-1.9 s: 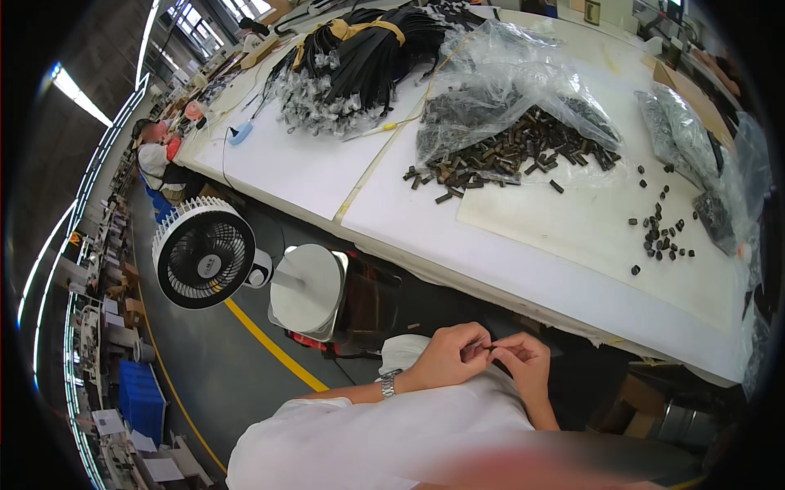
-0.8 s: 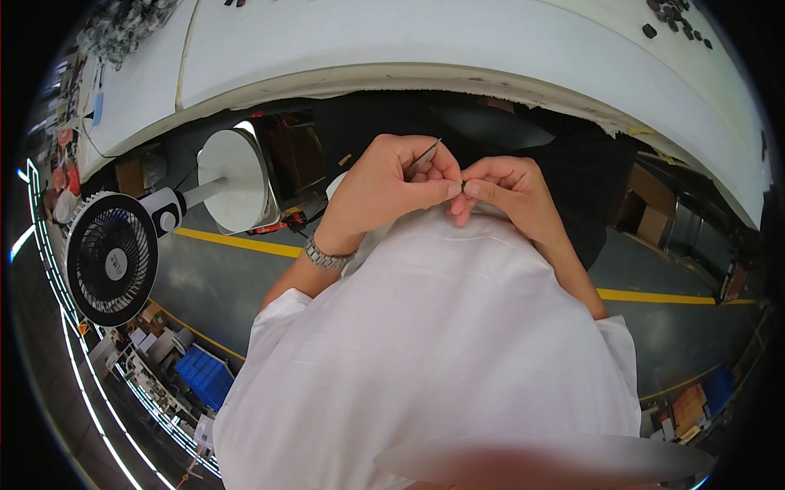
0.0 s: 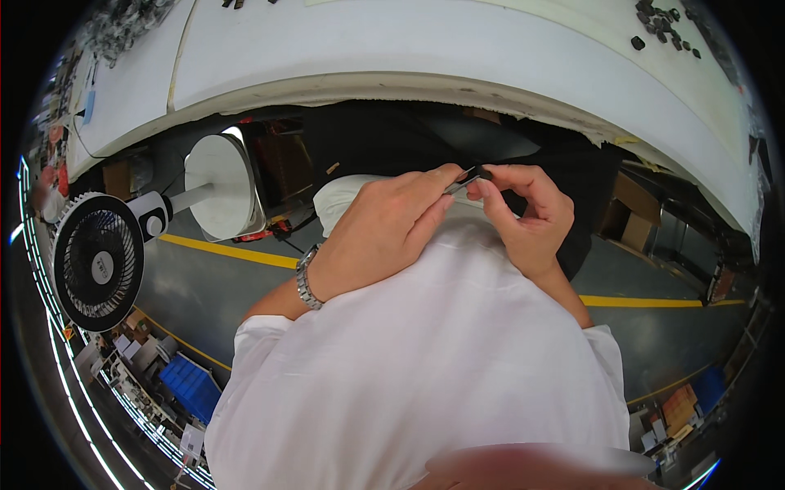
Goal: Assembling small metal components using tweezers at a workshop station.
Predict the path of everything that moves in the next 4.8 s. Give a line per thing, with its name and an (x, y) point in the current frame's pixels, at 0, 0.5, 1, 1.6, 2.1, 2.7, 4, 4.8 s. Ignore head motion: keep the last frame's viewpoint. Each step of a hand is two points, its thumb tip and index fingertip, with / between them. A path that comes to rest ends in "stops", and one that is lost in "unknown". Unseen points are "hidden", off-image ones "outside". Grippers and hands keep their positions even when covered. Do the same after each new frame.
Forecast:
metal tweezers: (459, 183) (464, 171) (463, 165) (445, 207) (446, 189) (460, 205) (467, 185) (492, 164)
small dark loop piece: (481, 174) (475, 170) (470, 162) (463, 206) (460, 186) (466, 200) (475, 189) (680, 36)
left hand: (446, 201)/(459, 168) (447, 194)/(458, 166) (440, 187)/(457, 158) (432, 206)/(430, 215) (438, 192)/(442, 199) (452, 205)/(452, 225) (460, 181)/(456, 214) (482, 170)/(487, 193)
right hand: (481, 185)/(487, 169) (471, 178)/(484, 159) (477, 172)/(478, 150) (469, 205)/(453, 198) (467, 189)/(460, 177) (468, 213)/(470, 199) (478, 200)/(478, 185) (670, 37)/(673, 24)

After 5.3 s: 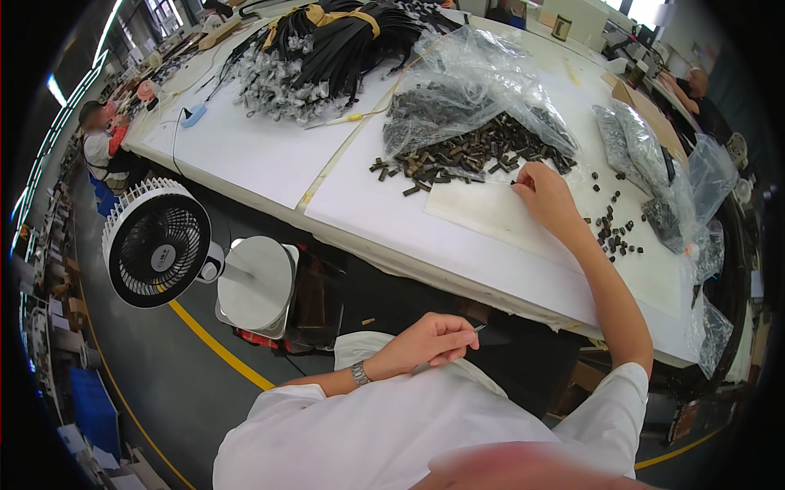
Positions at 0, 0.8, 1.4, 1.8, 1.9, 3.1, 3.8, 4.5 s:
metal tweezers: (472, 331) (475, 338) (483, 338) (479, 339) (477, 341) (462, 336) (457, 342) (458, 345)
small dark loop piece: (514, 183) (485, 341) hidden hidden hidden (467, 343) (461, 350) (457, 349)
left hand: (475, 335)/(474, 350) (480, 343)/(468, 345) (473, 345)/(462, 344) (469, 348)/(460, 345) (467, 352)/(459, 349) (463, 341)/(465, 331) (457, 343)/(461, 335) (452, 342)/(457, 335)
right hand: (518, 185)/(525, 181) (488, 340)/(490, 339) (480, 342)/(487, 337) (478, 345)/(484, 340) (475, 348)/(480, 343) (469, 343)/(468, 343) (468, 344)/(462, 345) (468, 335)/(459, 337)

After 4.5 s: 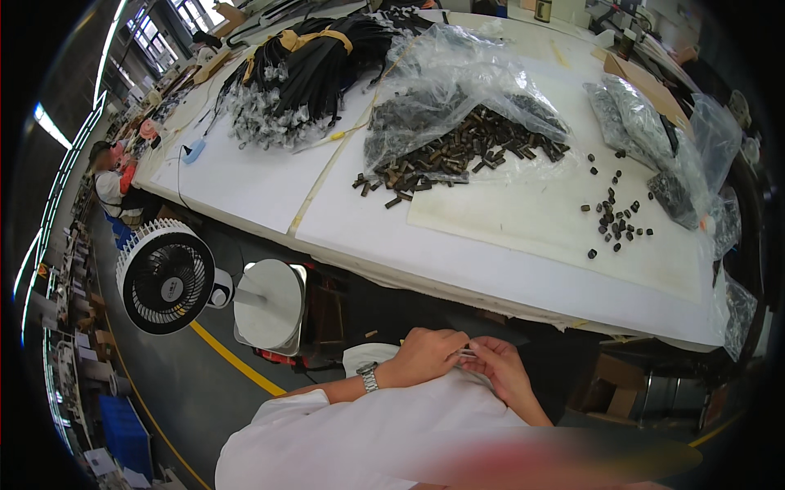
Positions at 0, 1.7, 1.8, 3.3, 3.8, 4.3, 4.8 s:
metal tweezers: (465, 353) hidden hidden (448, 325) (444, 339) (444, 338) (453, 334)
small dark loop piece: (465, 356) (473, 376) (472, 378) (473, 339) (467, 344) (473, 342) (482, 344)
left hand: (459, 351)/(462, 343) (471, 371)/(468, 372) (470, 375)/(466, 375) (468, 339)/(470, 338) (464, 342)/(465, 335) (467, 343)/(466, 340) (477, 345)/(474, 344)
right hand: (475, 342)/(467, 345) (480, 373)/(477, 371) (478, 375)/(476, 372) (475, 343)/(479, 337) (473, 344)/(473, 336) (476, 343)/(477, 334) (487, 344)/(481, 339)

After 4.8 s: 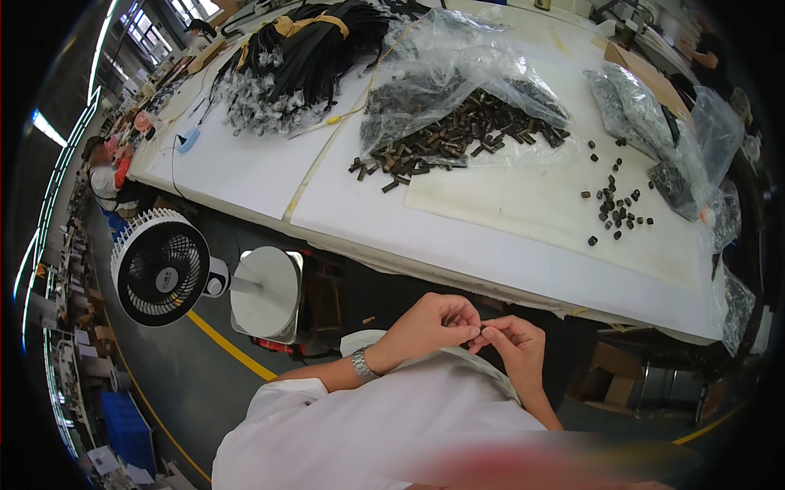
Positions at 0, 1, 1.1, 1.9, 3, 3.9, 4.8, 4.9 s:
metal tweezers: (451, 321) (464, 305) (472, 304) (482, 327) (478, 366) (475, 347) (461, 343) (464, 348)
small dark loop piece: (481, 331) (501, 321) (504, 310) (487, 326) (484, 368) (475, 347) stops
left hand: (476, 332)/(473, 331) (472, 320)/(483, 302) (462, 315)/(480, 294) (459, 336)/(480, 316) (472, 366)/(461, 382) (465, 349)/(461, 362) (453, 344)/(453, 349) (454, 347)/(453, 354)
right hand: (486, 331)/(480, 326) (498, 329)/(506, 321) (502, 318)/(511, 310) (483, 334)/(493, 326) (489, 363)/(483, 362) (464, 355)/(462, 352) (475, 354)/(485, 339) (472, 357)/(483, 341)

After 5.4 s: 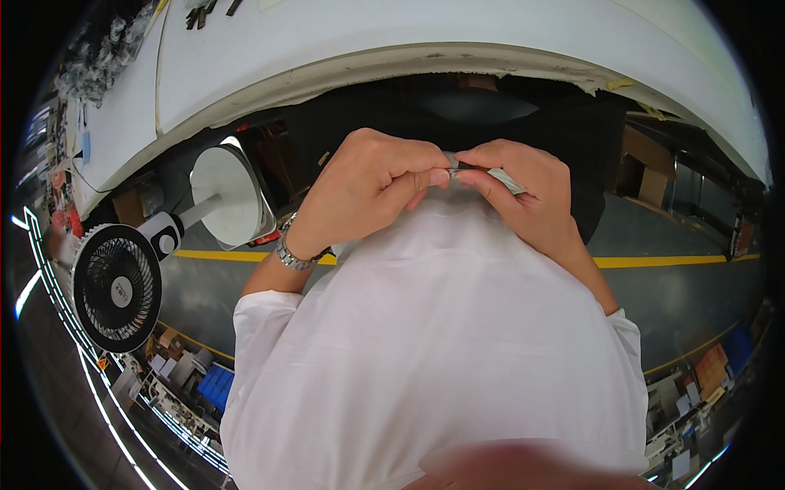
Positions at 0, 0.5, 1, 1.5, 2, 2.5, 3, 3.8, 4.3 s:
metal tweezers: (454, 170) (465, 181) (458, 182) (469, 171) (473, 149) (455, 129) (471, 133) (417, 78) (444, 105)
small dark loop piece: (465, 167) (471, 180) (472, 179) (485, 169) hidden hidden hidden hidden hidden
small dark loop piece: hidden hidden hidden hidden hidden outside outside (475, 65) (474, 135)
left hand: (445, 172)/(442, 183) (440, 179)/(451, 173) (445, 187)/(450, 192) (454, 175)/(460, 168) (465, 153)/(474, 160) (453, 144)/(464, 150) (463, 146)/(475, 151) (428, 99)/(451, 80) (458, 119)/(473, 121)
right hand: (464, 176)/(465, 155) (469, 188)/(467, 174) (472, 191)/(473, 167) (486, 176)/(492, 162) unknown

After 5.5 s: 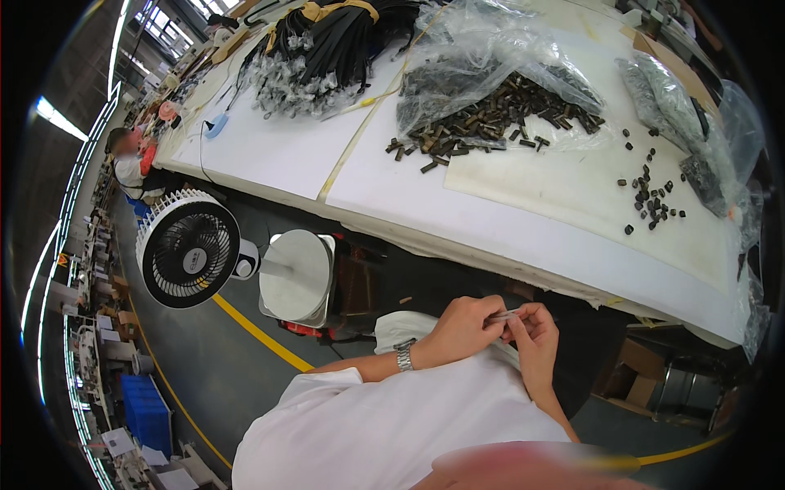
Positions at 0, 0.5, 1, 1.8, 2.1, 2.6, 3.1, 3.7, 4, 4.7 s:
metal tweezers: (499, 317) (502, 313) (497, 324) (488, 327) (481, 320) (481, 327) (480, 334) (497, 318) (470, 299) (458, 322)
small dark loop piece: (509, 320) (505, 320) (503, 329) (497, 335) (495, 336) (493, 351) (490, 352) (501, 331) (494, 312) (499, 320)
left hand: (501, 320)/(497, 316) (500, 316)/(495, 313) (497, 325)/(499, 319) (493, 332)/(496, 324) (493, 330)/(493, 327) (492, 346)/(489, 347) (490, 355)/(486, 348) (499, 331)/(492, 326) (494, 308)/(492, 306) (492, 315)/(490, 313)
right hand: (512, 315)/(515, 317) (510, 317)/(510, 317) (511, 322)/(506, 322) (506, 330)/(499, 329) (504, 332)/(497, 331) (497, 349)/(495, 347) (494, 353)/(499, 352) (503, 335)/(508, 329) (497, 314)/(503, 307) (507, 316)/(498, 314)

